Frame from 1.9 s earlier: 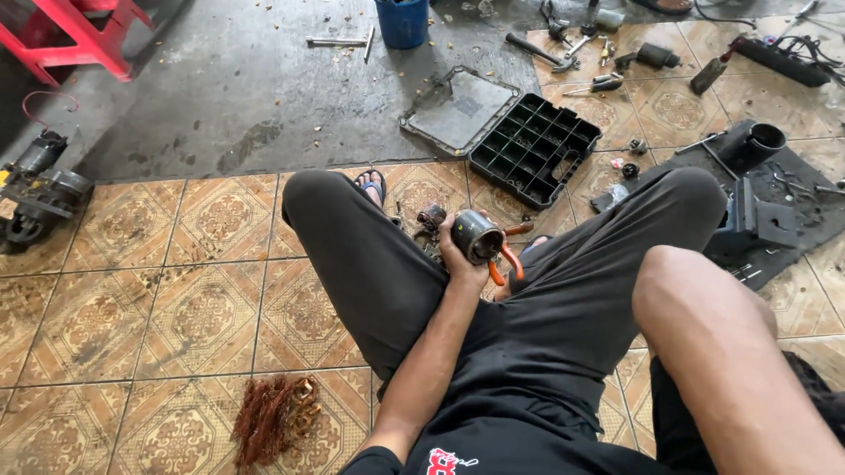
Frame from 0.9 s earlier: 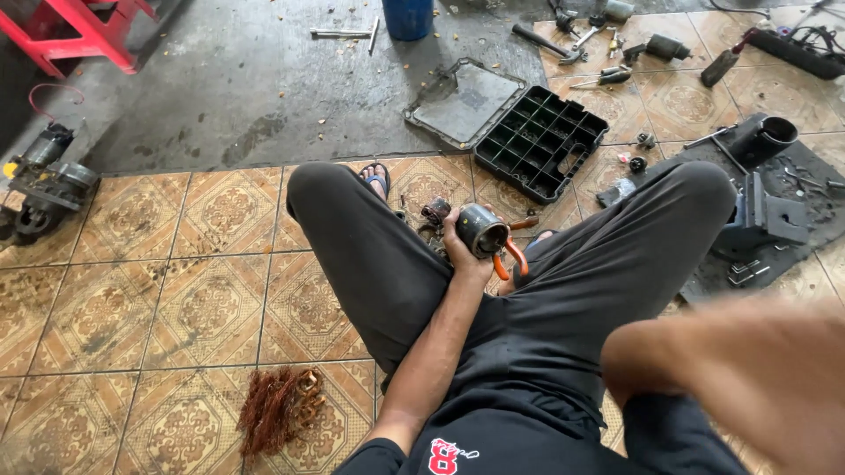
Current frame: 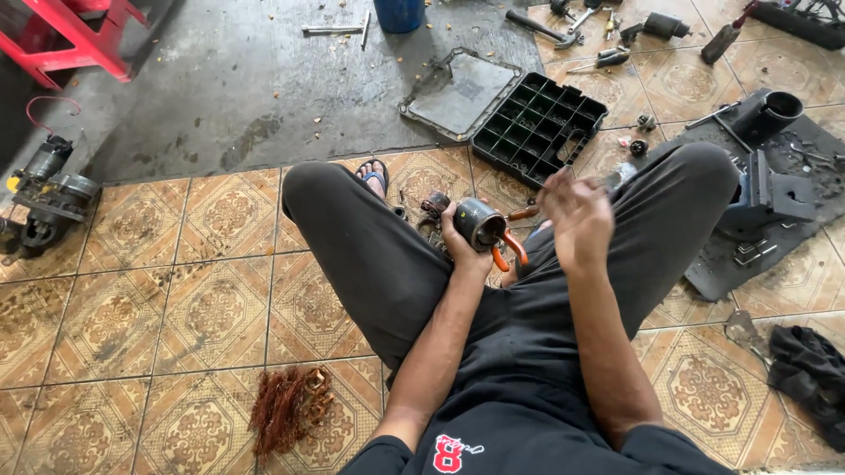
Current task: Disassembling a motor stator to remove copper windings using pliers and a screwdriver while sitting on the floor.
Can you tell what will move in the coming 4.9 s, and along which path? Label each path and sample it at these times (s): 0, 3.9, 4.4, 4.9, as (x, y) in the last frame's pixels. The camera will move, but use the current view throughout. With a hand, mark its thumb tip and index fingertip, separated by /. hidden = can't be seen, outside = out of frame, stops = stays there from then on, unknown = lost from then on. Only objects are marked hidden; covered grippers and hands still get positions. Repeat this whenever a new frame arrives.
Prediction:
right hand: (579, 189)/(586, 185) (682, 342)/(698, 317) (509, 221)/(506, 214) (505, 240)/(502, 219)

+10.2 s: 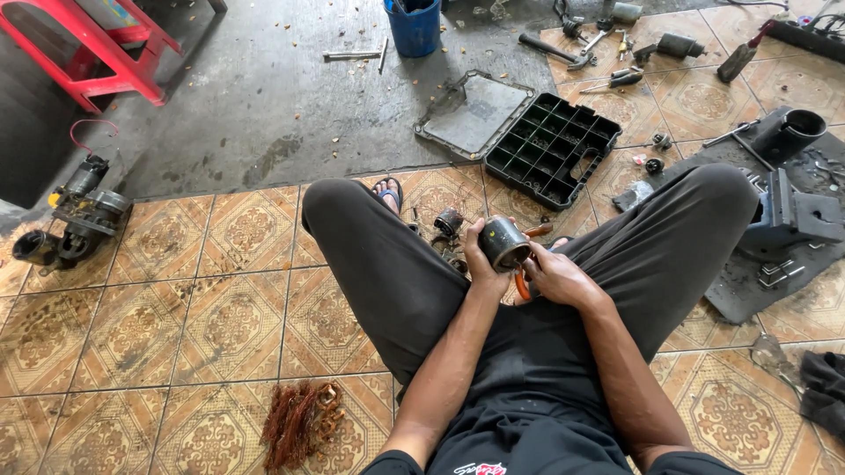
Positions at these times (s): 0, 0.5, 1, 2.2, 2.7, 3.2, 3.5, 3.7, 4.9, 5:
dark cylindrical stator housing: (503, 244) (504, 244) (504, 244) (504, 245) (504, 245) (481, 243) (475, 240) (475, 239) (474, 251) (474, 252)
orange-handled pliers: (523, 278) (524, 278) (524, 278) (524, 279) (525, 279) (538, 253) (550, 247) (533, 257) (529, 283) (527, 286)
left hand: (480, 218)/(496, 218) (481, 218)/(496, 217) (481, 218)/(496, 218) (481, 219)/(495, 220) (480, 220)/(494, 220) (449, 219)/(468, 218) (438, 221)/(463, 221) (435, 223)/(460, 223) (443, 232)/(455, 235) (444, 233)/(457, 236)
right hand: (525, 262)/(523, 253) (525, 264)/(523, 255) (525, 264)/(523, 253) (526, 263)/(524, 258) (523, 266)/(524, 255) (519, 268)/(530, 250) (536, 246)/(542, 246) (530, 262)/(534, 266) (540, 288)/(541, 302) (532, 291)/(535, 309)

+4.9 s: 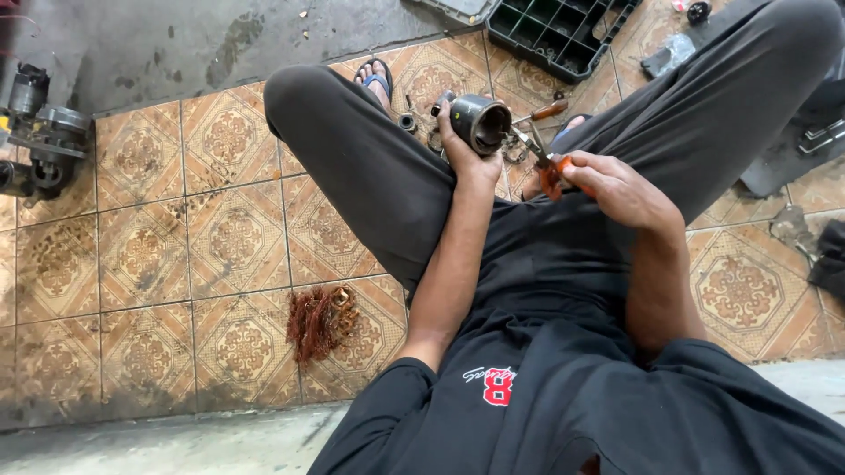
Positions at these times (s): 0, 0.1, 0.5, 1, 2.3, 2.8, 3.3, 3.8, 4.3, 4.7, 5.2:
dark cylindrical stator housing: (479, 124) (480, 125) (490, 121) (503, 127) (479, 125) (488, 127) (492, 125) (486, 128) (488, 128) (489, 129) (506, 129)
orange-handled pliers: (548, 165) (546, 171) (553, 173) (529, 175) (521, 169) (514, 169) (516, 168) (540, 169) (543, 165) (543, 167) (538, 159)
left hand: (440, 104)/(456, 106) (442, 105)/(459, 107) (454, 96)/(471, 87) (472, 104)/(486, 112) (440, 103)/(458, 93) (453, 101)/(472, 95) (460, 100)/(475, 91) (451, 103)/(468, 96) (454, 104)/(469, 97) (457, 104)/(471, 97) (483, 106)/(480, 106)
right hand: (561, 170)/(562, 188) (552, 177)/(555, 198) (570, 168)/(548, 181) (542, 159)/(531, 180) (527, 173)/(525, 195) (521, 172)/(520, 196) (520, 165)/(517, 191) (549, 175)/(547, 189) (545, 173)/(550, 170) (542, 173)/(547, 174) (529, 159)/(536, 165)

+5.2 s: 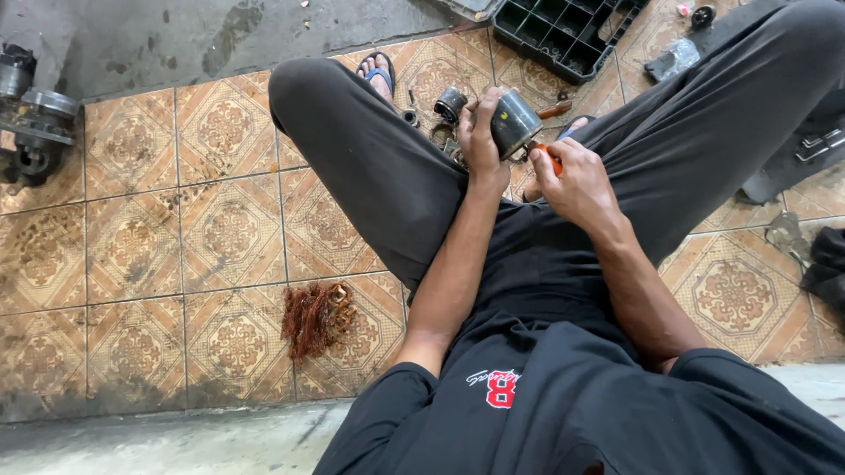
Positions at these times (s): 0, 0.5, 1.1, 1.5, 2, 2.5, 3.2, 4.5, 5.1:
dark cylindrical stator housing: (512, 124) (504, 124) (531, 121) (542, 127) (550, 128) (538, 120) (547, 134) (508, 129) (526, 128)
orange-handled pliers: (544, 156) (618, 156) (578, 126) (665, 73) (623, 110) (637, 126) (604, 104) (548, 174) (543, 181)
left hand: (490, 99)/(486, 99) (510, 100)/(483, 94) (567, 129)/(519, 68) (577, 136)/(537, 78) (579, 140)/(555, 101) (574, 129)/(551, 110) (576, 127)/(548, 132) (485, 93)/(492, 118) (510, 91)/(511, 117)
right hand: (536, 155)/(542, 161) (632, 170)/(617, 163) (579, 135)/(589, 128) (692, 76)/(666, 95) (653, 112)/(629, 129) (667, 134)/(655, 158) (628, 111)/(604, 116) (558, 167)/(560, 187) (549, 157)/(549, 187)

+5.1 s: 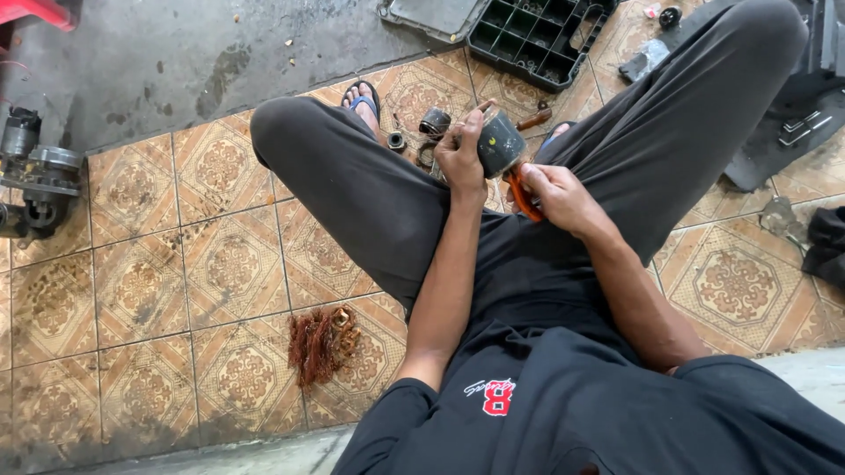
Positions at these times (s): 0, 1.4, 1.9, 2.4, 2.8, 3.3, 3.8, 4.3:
dark cylindrical stator housing: (496, 141) (469, 141) (476, 144) (478, 141) (504, 150) (512, 160) (514, 155) (535, 160)
orange-handled pliers: (520, 189) (501, 179) (493, 176) (540, 158) (560, 133) (553, 139) (568, 131) (591, 101)
left hand: (477, 108)/(481, 133) (432, 121)/(452, 112) (441, 122)/(457, 126) (447, 114)/(465, 132) (478, 120)/(499, 122) (497, 128)/(496, 131) (510, 147)/(489, 128) (563, 165)/(541, 126)
right hand: (523, 166)/(526, 194) (508, 190)/(506, 199) (497, 184)/(497, 194) (552, 163)/(544, 173) (556, 144)/(567, 141) (547, 152)/(562, 139) (571, 127)/(573, 148) (612, 93)/(590, 123)

